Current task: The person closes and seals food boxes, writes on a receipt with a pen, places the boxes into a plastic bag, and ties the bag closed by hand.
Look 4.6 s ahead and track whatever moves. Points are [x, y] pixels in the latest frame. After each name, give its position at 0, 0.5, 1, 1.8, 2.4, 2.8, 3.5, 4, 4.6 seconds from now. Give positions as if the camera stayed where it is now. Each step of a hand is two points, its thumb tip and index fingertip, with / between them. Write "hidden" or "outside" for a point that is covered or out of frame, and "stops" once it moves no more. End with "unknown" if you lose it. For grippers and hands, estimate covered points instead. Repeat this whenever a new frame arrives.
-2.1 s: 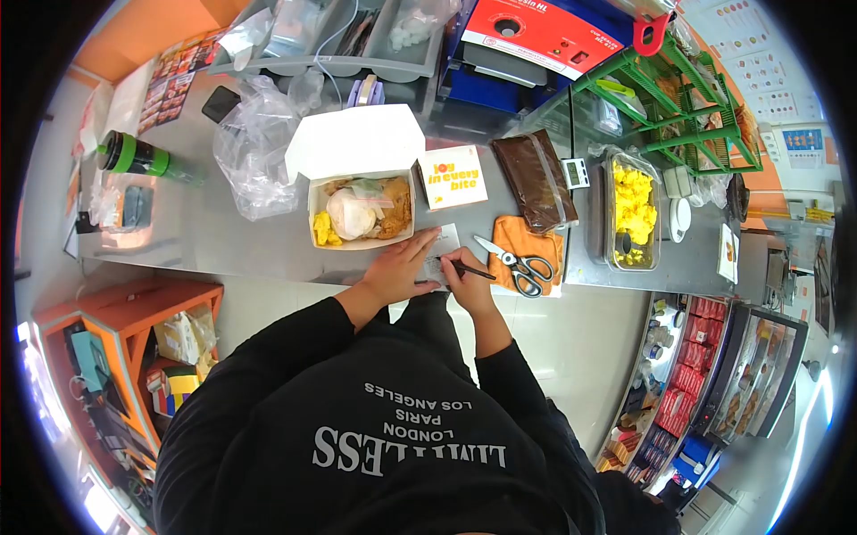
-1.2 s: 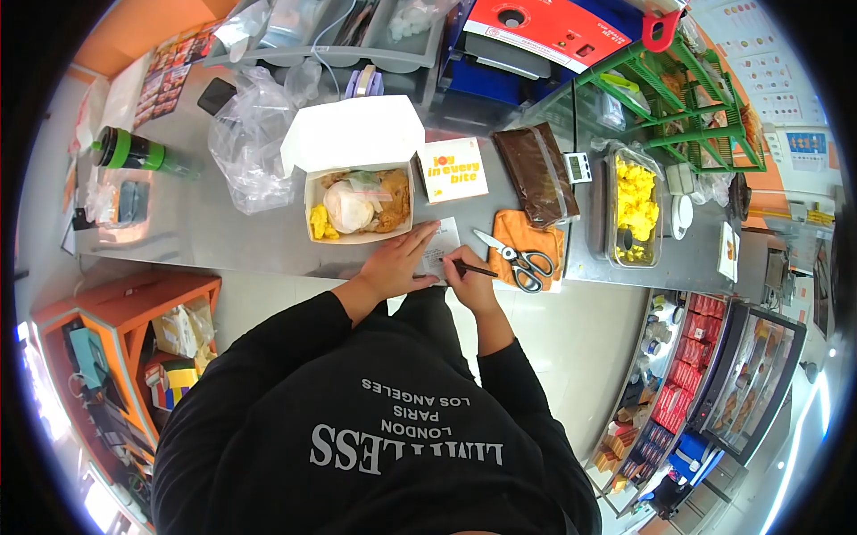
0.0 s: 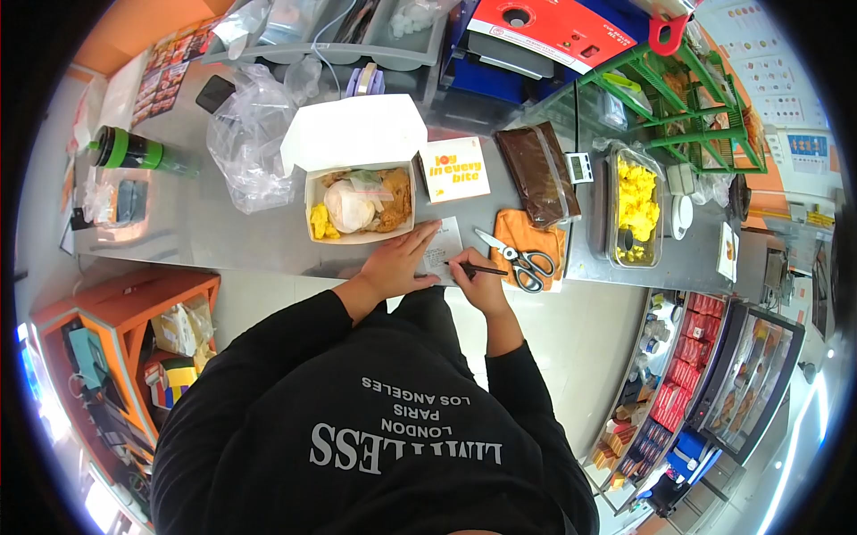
black pen: [483, 269] [474, 245] [509, 216] hidden hidden hidden hidden hidden hidden
white paper receipt: [442, 250] [443, 251] [445, 253] [444, 231] stops
red food box with white interior: [360, 202] [360, 202] [360, 202] [359, 196] [330, 228] [335, 219] [318, 224] [302, 216] [301, 207]
right hand: [450, 264]/[454, 264] [455, 258]/[459, 256] [485, 221]/[491, 226] [432, 149]/[435, 134] [368, 248]/[358, 222] [357, 229]/[351, 223] [337, 257]/[315, 225] [354, 131]/[358, 131] [354, 154]/[357, 160]

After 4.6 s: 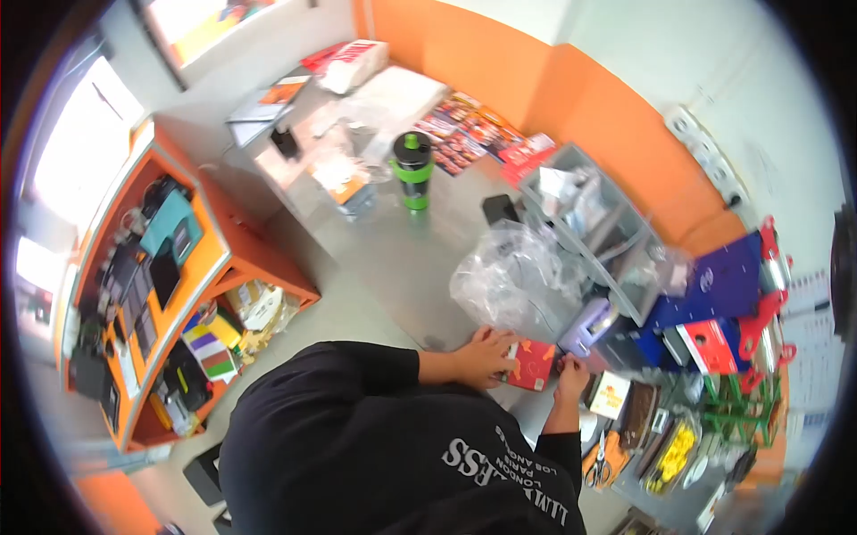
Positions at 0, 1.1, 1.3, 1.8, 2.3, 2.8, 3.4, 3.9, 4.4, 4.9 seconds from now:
red food box with white interior: [524, 362] [528, 355] [521, 355] [512, 347] [511, 347] [509, 345] [520, 351] [516, 351] [521, 326] [479, 310]
large clear plastic bag: [502, 278] [502, 278] [502, 278] [502, 278] [502, 278] [502, 278] [502, 273] [491, 277] [460, 283] [468, 344]
left hand: [496, 379]/[511, 367] [506, 354]/[514, 338] [386, 217]/[375, 195] [344, 200]/[337, 182] [357, 194]/[345, 171] [378, 214]/[351, 185] [502, 294]/[505, 262] [450, 273]/[466, 259] [427, 255]/[426, 263] [459, 277]/[472, 294]
right hand: [569, 351]/[566, 354] [531, 370]/[544, 378] [531, 370]/[542, 377] [534, 374]/[542, 376] [532, 377]/[544, 377] [527, 376]/[534, 379] [535, 378]/[536, 374] [525, 371]/[534, 324] [522, 361]/[554, 305] [476, 345]/[499, 291]

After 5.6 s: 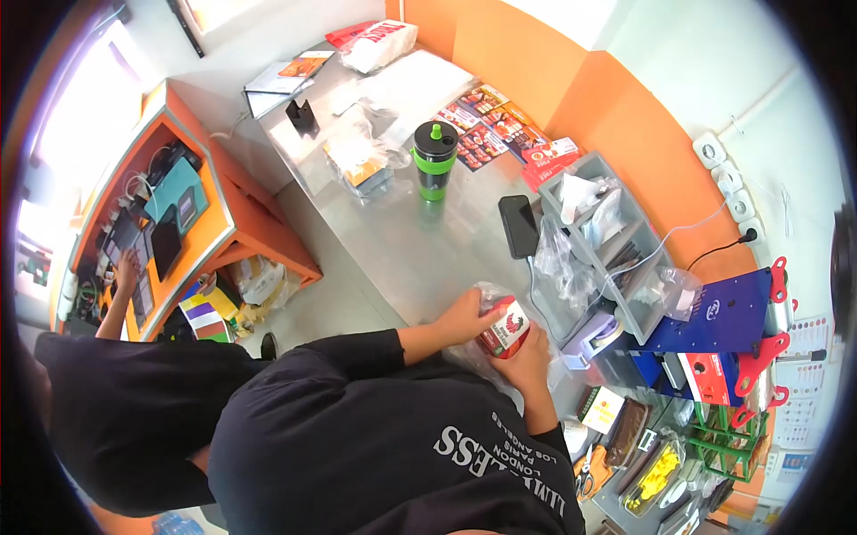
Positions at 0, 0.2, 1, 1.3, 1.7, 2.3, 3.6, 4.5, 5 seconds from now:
red food box with white interior: [502, 326] [502, 329] [533, 332] [537, 331] [524, 331] [528, 355] [554, 445] [550, 451] [526, 444]
small 'joy in every bite' box: [601, 409] [601, 409] [601, 409] [601, 409] [601, 409] [601, 409] [604, 414] [585, 425] [505, 368]
large clear plastic bag: [487, 340] [481, 342] [535, 345] [540, 336] [521, 344] [525, 343] [544, 418] [519, 419] [515, 388]
left hand: [491, 300]/[484, 292] [480, 289]/[479, 300] [498, 274]/[509, 273] [505, 308]/[519, 317] [481, 321]/[483, 315] [518, 347]/[521, 318] [504, 421]/[515, 390] [491, 451]/[528, 411] [487, 455]/[510, 415]
right hand: [494, 356]/[532, 321] [496, 360]/[531, 324] [528, 363]/[541, 324] [532, 352]/[556, 311] [513, 351]/[543, 322] [527, 398]/[547, 379] [609, 424]/[620, 413] [605, 481]/[617, 404] [491, 391]/[523, 359]

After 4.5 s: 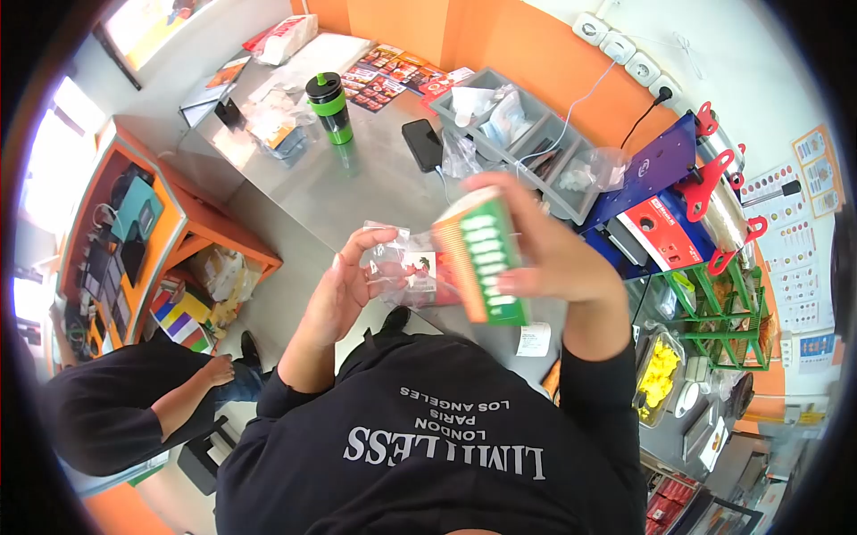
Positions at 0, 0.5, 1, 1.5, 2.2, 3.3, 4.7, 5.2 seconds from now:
white paper receipt: [534, 340] [534, 340] [534, 340] [446, 269] [424, 268] [460, 265] hidden [440, 278]
red food box with white interior: [426, 273] [412, 283] [458, 282] [451, 302] [415, 275] [429, 260] [400, 287] [415, 278]
small 'joy in every bite' box: [482, 258] [431, 268] [459, 277] [447, 288] [425, 271] hidden hidden hidden
large clear plastic bag: [408, 267] [430, 272] [459, 277] [441, 289] [439, 271] [451, 260] [416, 281] [441, 274]
left hand: [334, 253]/[391, 234] [360, 289]/[392, 260] [378, 290]/[389, 253] [382, 284]/[392, 253] [454, 314]/[455, 290] [443, 285]/[443, 269] [441, 296]/[439, 272] [437, 302]/[435, 267]
right hand: [494, 284]/[478, 195] [410, 280]/[441, 249] [556, 317]/[569, 309] [476, 286]/[473, 284] [449, 274]/[455, 263] [496, 236]/[487, 238] [419, 278]/[413, 278] [449, 257]/[448, 258]

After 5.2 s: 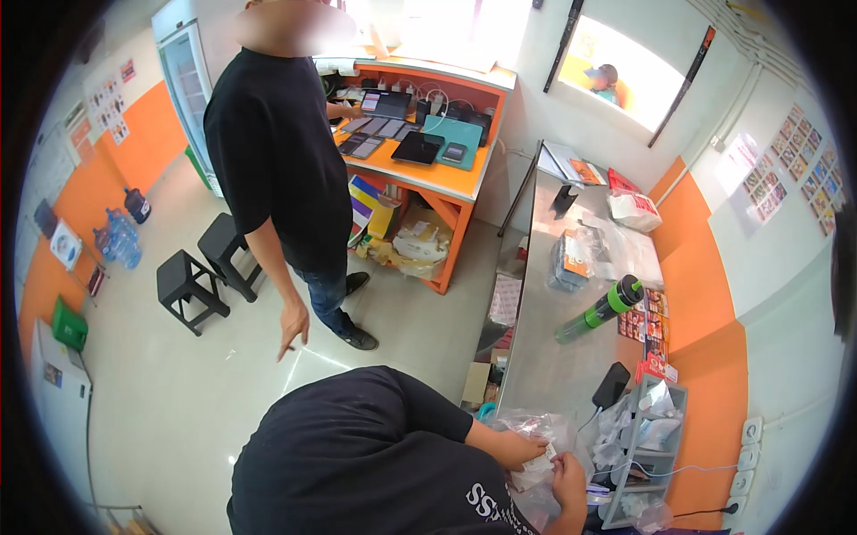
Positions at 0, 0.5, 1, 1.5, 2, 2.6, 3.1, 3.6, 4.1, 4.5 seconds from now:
white paper receipt: [538, 463] [540, 471] [541, 464] [539, 466] [544, 460] [542, 466] [550, 472] [521, 467] hidden hidden
red food box with white interior: [526, 444] [530, 449] [536, 454] [538, 462] [541, 457] [539, 454] [544, 473] [524, 462] [542, 438] [545, 444]
large clear plastic bag: [538, 461] [537, 462] [540, 450] [541, 452] [541, 453] [545, 451] [562, 466] [540, 454] stops
left hand: [513, 467]/[539, 453] [516, 466]/[537, 455] [519, 467]/[535, 448] [526, 465]/[540, 444] [521, 467]/[535, 447] [539, 445]/[573, 438] [590, 460]/[599, 444] [528, 459]/[544, 453] [533, 459]/[553, 452] [533, 472]/[559, 458]
right hand: [557, 461]/[555, 460] [570, 460]/[571, 451] [562, 446]/[565, 436] [551, 450]/[559, 438] [567, 448]/[569, 448] [534, 504]/[549, 497] [593, 478]/[603, 457] [573, 476]/[611, 455] [536, 454]/[556, 444] [538, 458]/[552, 447]

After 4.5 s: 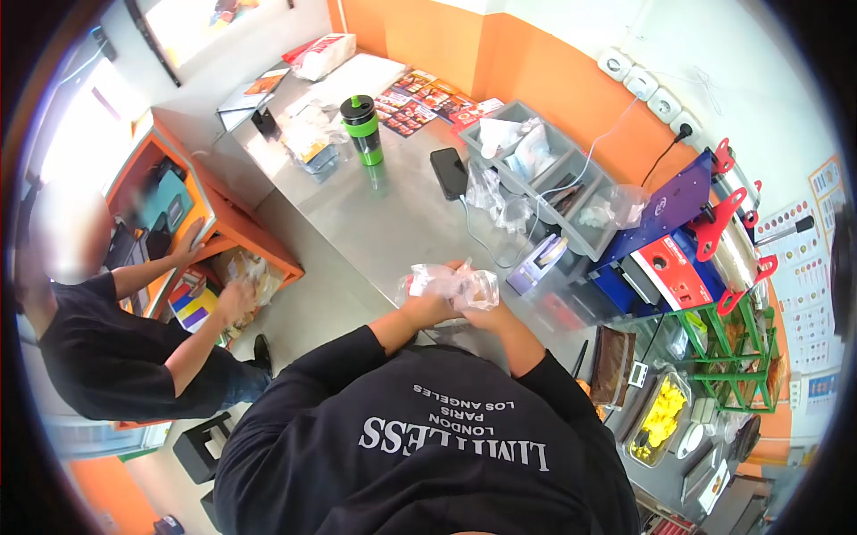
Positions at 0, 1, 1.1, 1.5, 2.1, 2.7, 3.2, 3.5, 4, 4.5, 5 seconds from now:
white paper receipt: hidden [583, 226] [626, 241] hidden hidden hidden hidden hidden hidden hidden hidden
red food box with white interior: [439, 285] [558, 271] [598, 282] [608, 340] [497, 328] [407, 251] [415, 245] [412, 249] [413, 245] [399, 245] [401, 251]
small 'joy in every bite' box: hidden [581, 238] [624, 250] [623, 300] [491, 308] [411, 255] hidden hidden hidden [410, 253] [411, 256]
large clear plastic bag: [450, 288] [567, 224] [616, 234] [615, 309] [483, 313] [417, 251] [418, 254] [415, 257] [415, 255] stops
left hand: [466, 310]/[468, 276] [623, 149]/[609, 112] [668, 177]/[663, 132] [638, 292]/[638, 270] [493, 283]/[493, 273] [399, 245]/[403, 237] [409, 252]/[406, 247] [413, 254]/[410, 243] stops
right hand: [446, 302]/[446, 280] [541, 267]/[593, 275] [556, 248]/[608, 252] [591, 336]/[569, 285] [497, 295]/[462, 300] [561, 192]/[562, 194] [582, 234]/[583, 233] [633, 192]/[638, 195] [606, 193]/[614, 205] [603, 192]/[616, 198] [625, 191]/[633, 194]

